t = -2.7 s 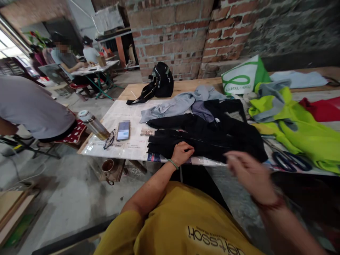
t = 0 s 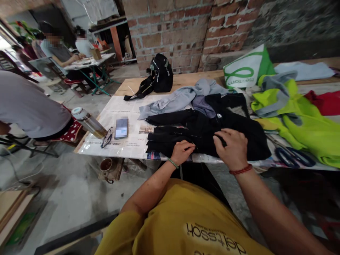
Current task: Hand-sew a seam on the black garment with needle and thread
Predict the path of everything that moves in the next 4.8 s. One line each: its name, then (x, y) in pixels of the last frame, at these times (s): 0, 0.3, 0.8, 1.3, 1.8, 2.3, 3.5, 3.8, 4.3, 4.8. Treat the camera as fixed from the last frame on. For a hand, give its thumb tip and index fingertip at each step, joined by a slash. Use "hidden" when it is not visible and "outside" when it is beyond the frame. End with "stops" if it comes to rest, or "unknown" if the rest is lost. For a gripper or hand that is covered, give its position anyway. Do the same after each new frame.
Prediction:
black garment: (209, 135) (212, 132) (211, 133) (212, 132) (212, 134) (216, 135) (212, 135) (211, 138) (212, 134) (212, 134)
sewing needle with thread: (193, 144) (193, 142) (195, 147) (192, 141) (193, 140) (192, 135) (232, 107) (204, 126) (191, 144) (192, 145)
right hand: (212, 138)/(210, 136) (192, 138)/(196, 146) (195, 148)/(197, 150) (194, 140)/(193, 141) (192, 137)/(193, 138) (195, 128)/(197, 130) (238, 107)/(231, 100) (208, 128)/(202, 126) (199, 145)/(190, 146) (198, 145)/(191, 147)

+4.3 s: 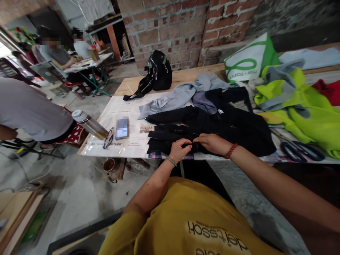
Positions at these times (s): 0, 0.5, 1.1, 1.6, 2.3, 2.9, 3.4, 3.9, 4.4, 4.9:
sewing needle with thread: (193, 142) (193, 142) (196, 139) (193, 139) (196, 131) (191, 145) (190, 145) (191, 140) stops
left hand: (191, 146)/(192, 144) (191, 146)/(193, 144) (192, 147)/(195, 145) (192, 147)/(195, 141) (189, 145)/(188, 134) (189, 145)/(188, 135) (189, 145)/(189, 135) (187, 145)/(187, 146) (186, 145)/(187, 149) (187, 147)/(187, 150)
right hand: (200, 142)/(192, 144) (200, 142)/(192, 145) (197, 140)/(196, 137) (191, 138)/(196, 141) (197, 134)/(195, 133) (193, 146)/(191, 145) (192, 146)/(190, 146) (194, 141)/(192, 141) (192, 138)/(191, 138) (195, 137)/(195, 138)

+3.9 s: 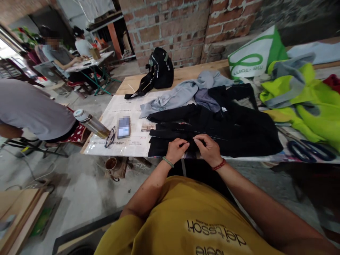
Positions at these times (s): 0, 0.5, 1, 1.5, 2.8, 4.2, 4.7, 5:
sewing needle with thread: (193, 139) (192, 139) (192, 141) (189, 142) (225, 107) (191, 150) stops
right hand: (196, 140)/(194, 140) (194, 137)/(193, 137) (197, 136)/(197, 137) (194, 135)/(195, 137) (228, 107)/(226, 104) (194, 153)/(191, 155) (192, 151)/(189, 154) (190, 150)/(188, 153)

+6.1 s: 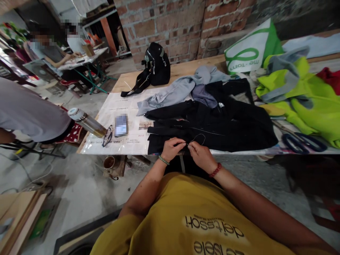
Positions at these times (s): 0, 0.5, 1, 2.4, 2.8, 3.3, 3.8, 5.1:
black garment: (213, 127) (213, 127) (213, 127) (212, 127) (220, 126) (213, 126) stops
sewing needle with thread: (188, 145) (187, 143) (187, 146) (187, 141) (187, 138) (188, 136) (188, 134) (187, 133)
right hand: (189, 147)/(188, 150) (187, 145)/(187, 149) (187, 148)/(188, 155) (188, 145)/(189, 151) (197, 125)/(193, 117) (188, 139)/(186, 142) (189, 135)/(187, 137) (188, 133)/(187, 135)

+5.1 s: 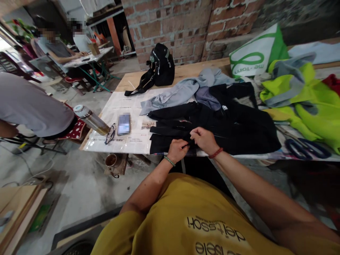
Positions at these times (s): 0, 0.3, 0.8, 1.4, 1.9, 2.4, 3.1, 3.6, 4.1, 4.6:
black garment: (216, 128) (216, 128) (216, 128) (216, 122) (216, 129) (216, 129) (218, 129) (222, 128) stops
sewing needle with thread: (190, 135) (188, 136) (190, 132) (193, 129) (211, 111) (224, 95) (200, 133) (204, 131) (209, 133) (207, 131)
left hand: (187, 145)/(190, 147) (187, 145)/(189, 146) (189, 146)/(190, 148) (189, 146)/(187, 149) (190, 146)/(188, 150) (189, 146)/(189, 148) (188, 147)/(190, 146) (170, 141)/(173, 141) (180, 146)/(184, 141) (191, 151)/(193, 150)
right hand: (191, 134)/(190, 136) (190, 135)/(189, 137) (192, 127)/(193, 129) (201, 132)/(193, 131) (218, 112)/(210, 111) (230, 97)/(222, 95) (201, 137)/(195, 134) (208, 134)/(203, 131) (212, 137)/(207, 133) (214, 136)/(206, 130)

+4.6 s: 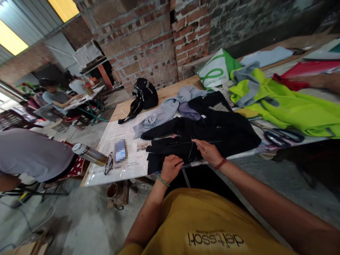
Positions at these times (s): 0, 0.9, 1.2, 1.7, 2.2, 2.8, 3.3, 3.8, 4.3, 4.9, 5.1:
sewing needle with thread: (192, 141) (184, 155) (183, 156) (181, 157) (178, 154) (177, 157) (178, 158) (178, 157) (178, 157) (177, 158) (179, 159)
left hand: (183, 162)/(184, 161) (182, 163)/(183, 162) (182, 163)/(183, 163) (182, 163)/(184, 163) (182, 164)/(184, 164) (178, 161)/(180, 160) (178, 161)/(181, 161) (178, 161)/(180, 160) stops
right hand: (199, 145)/(191, 141) (187, 154)/(184, 157) (187, 154)/(182, 157) (181, 157)/(176, 154) (178, 152)/(183, 157) (177, 155)/(182, 160) (178, 157)/(183, 163) (177, 156)/(181, 160) (177, 155)/(181, 159) (177, 156)/(180, 161) (182, 150)/(178, 148)

